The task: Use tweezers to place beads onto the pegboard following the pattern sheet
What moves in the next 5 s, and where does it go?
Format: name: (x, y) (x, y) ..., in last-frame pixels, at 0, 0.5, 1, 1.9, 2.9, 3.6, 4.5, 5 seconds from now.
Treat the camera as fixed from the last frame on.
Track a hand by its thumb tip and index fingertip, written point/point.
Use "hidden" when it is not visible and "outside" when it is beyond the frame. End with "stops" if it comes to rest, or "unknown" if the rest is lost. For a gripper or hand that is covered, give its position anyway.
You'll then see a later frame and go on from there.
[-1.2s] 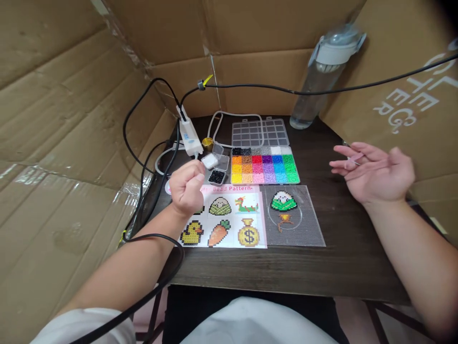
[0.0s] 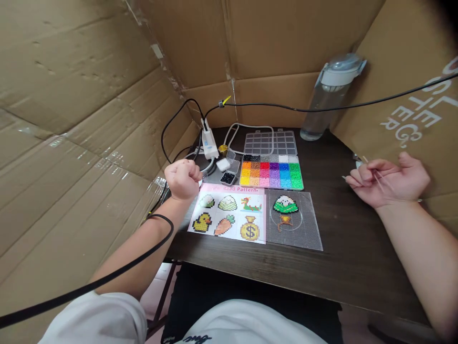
pink tweezers: (377, 178) (356, 174) (343, 170) (262, 198) (264, 195) (268, 193) (293, 214) (293, 214)
left hand: (196, 164)/(183, 178) (238, 175)/(220, 186) (224, 165)/(215, 179) (225, 168)/(214, 180) (224, 167)/(214, 180) (224, 168)/(215, 180) (227, 166)/(215, 178) (228, 166)/(216, 178)
right hand: (391, 148)/(372, 163) (343, 169)/(351, 157) (352, 162)/(349, 168) (257, 196)/(247, 195) (260, 193)/(252, 194) (263, 192)/(254, 191) (286, 215)/(276, 214) (284, 215)/(277, 214)

